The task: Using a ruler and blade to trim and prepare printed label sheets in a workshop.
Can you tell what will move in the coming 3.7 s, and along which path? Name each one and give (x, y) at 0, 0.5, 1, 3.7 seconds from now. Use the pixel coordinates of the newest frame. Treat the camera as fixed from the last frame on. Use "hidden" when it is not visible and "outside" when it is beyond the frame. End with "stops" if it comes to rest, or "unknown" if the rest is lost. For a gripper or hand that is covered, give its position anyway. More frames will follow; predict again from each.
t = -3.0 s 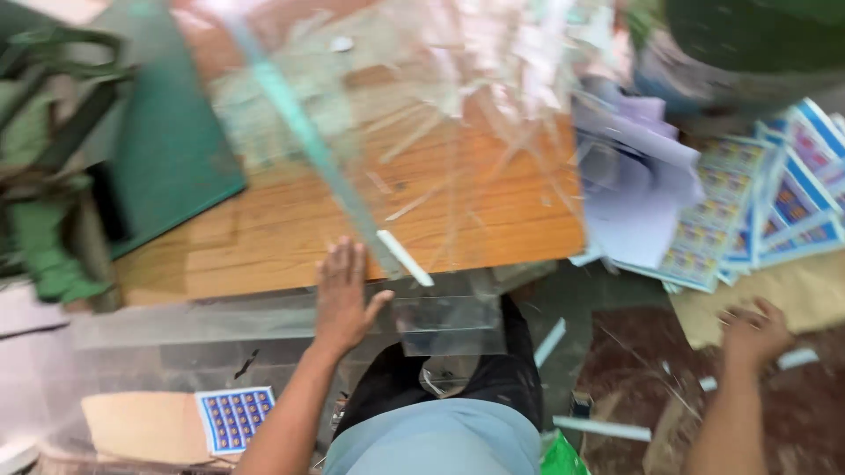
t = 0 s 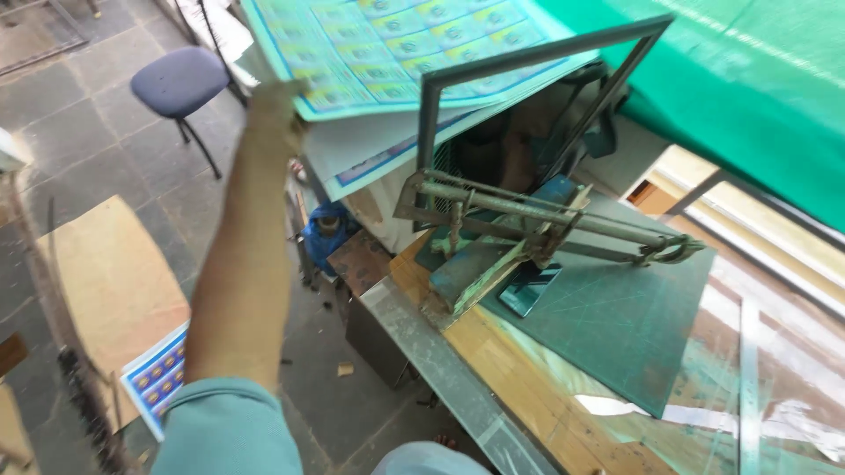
printed label sheet with blue border: (403, 46) (336, 20) outside (643, 343)

